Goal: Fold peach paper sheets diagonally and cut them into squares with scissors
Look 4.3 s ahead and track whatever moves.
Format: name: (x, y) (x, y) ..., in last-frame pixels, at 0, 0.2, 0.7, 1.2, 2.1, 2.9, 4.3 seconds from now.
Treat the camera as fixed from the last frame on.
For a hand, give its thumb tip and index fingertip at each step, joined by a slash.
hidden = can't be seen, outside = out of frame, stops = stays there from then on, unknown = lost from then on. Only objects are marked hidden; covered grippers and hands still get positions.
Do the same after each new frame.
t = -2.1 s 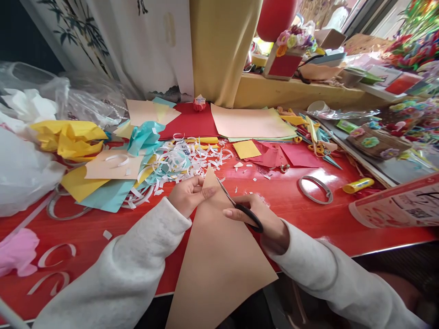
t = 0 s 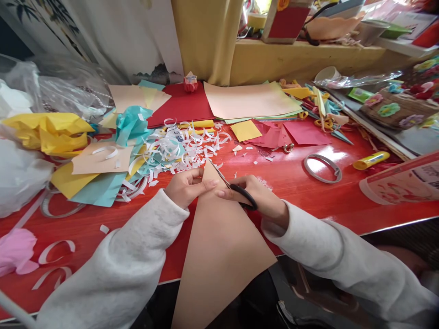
peach paper sheet: (219, 245) (219, 245) (219, 245) (222, 243) (223, 243) (213, 251) (215, 261)
black-handled scissors: (232, 186) (232, 187) (233, 187) (231, 189) (231, 188) (265, 155) (290, 167)
left hand: (224, 182)/(220, 180) (217, 171)/(213, 177) (212, 170)/(210, 175) (210, 167)/(211, 173) (213, 172)/(213, 178) (209, 167)/(208, 173) (171, 286)/(174, 244)
right hand: (217, 197)/(240, 201) (217, 196)/(239, 202) (217, 197)/(238, 203) (215, 198)/(234, 203) (215, 198)/(230, 203) (249, 161)/(251, 152) (305, 224)/(307, 230)

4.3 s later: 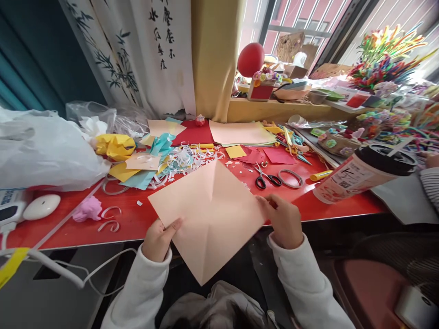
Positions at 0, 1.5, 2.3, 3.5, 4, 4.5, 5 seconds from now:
peach paper sheet: (209, 216) (227, 204) (219, 203) (220, 204) (218, 204) stops
left hand: (186, 216)/(186, 209) (193, 218)/(191, 224) (193, 216)/(196, 205) (195, 212)/(196, 202) (196, 213)/(202, 204) (192, 220)/(202, 209) (190, 221)/(201, 208)
right hand: (259, 197)/(265, 206) (235, 235)/(228, 220) (223, 225)/(219, 208) (233, 217)/(227, 203) (233, 219)/(228, 201) (239, 204)/(235, 193) (239, 205)/(236, 192)

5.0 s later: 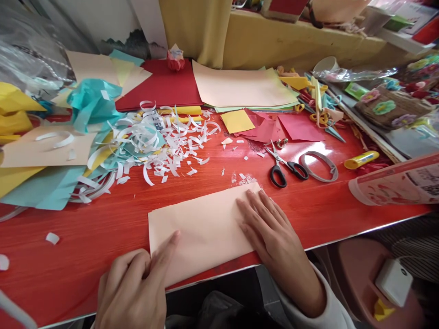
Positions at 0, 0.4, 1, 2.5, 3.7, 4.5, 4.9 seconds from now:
peach paper sheet: (207, 231) (207, 230) (214, 228) (215, 230) (218, 227) (221, 230) (221, 230)
left hand: (156, 269)/(177, 239) (156, 266)/(177, 233) (155, 263)/(176, 234) (224, 294)/(228, 280) (199, 278)/(206, 273) (163, 282)/(165, 278) (174, 279)/(160, 280)
right hand: (244, 225)/(239, 200) (247, 224)/(242, 200) (232, 259)/(227, 243) (234, 274)/(220, 246) (266, 267)/(250, 246) (288, 260)/(277, 253) (302, 268)/(294, 259)

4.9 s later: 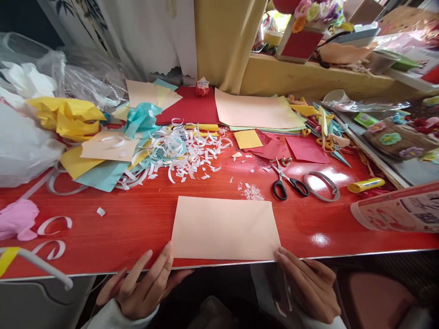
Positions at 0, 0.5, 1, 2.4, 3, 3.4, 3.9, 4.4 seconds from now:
peach paper sheet: (225, 228) (228, 238) (205, 270) (212, 286) (212, 304) (211, 319) outside outside
left hand: (181, 263)/(172, 259) (206, 272)/(201, 260) (164, 282)/(182, 280) outside/(188, 275) (190, 291)/(192, 267) (184, 287)/(189, 288) outside outside
right hand: (293, 271)/(285, 258) (267, 282)/(252, 265) outside (233, 279)/(218, 260) (237, 295)/(234, 306) (236, 300)/(234, 309) outside outside

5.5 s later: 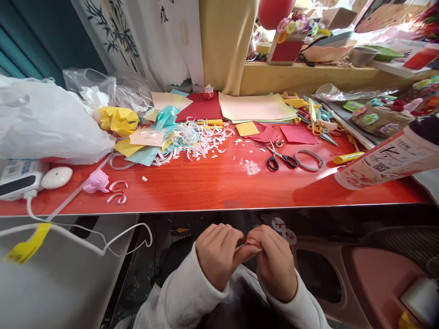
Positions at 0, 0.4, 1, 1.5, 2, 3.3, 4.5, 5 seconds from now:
peach paper sheet: (246, 249) (250, 267) (230, 290) (235, 284) (239, 261) (256, 257) (252, 251) (244, 246)
left hand: (261, 254)/(243, 242) (254, 271)/(236, 273) (236, 277)/(229, 275) (230, 270)/(216, 275) (225, 259)/(217, 262) (228, 260)/(224, 270) (245, 247)/(240, 253) unknown
right hand: (250, 240)/(245, 250) (257, 279)/(248, 274) (224, 280)/(236, 279) (243, 248)/(248, 264) (248, 241)/(246, 248) (278, 232)/(268, 235) (264, 247)/(257, 254) unknown

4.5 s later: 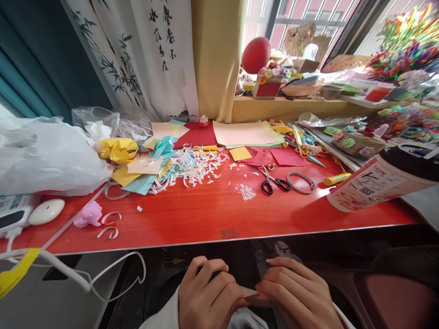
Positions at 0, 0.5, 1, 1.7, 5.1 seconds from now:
peach paper sheet: (254, 297) (245, 291) (236, 285) (238, 281) hidden

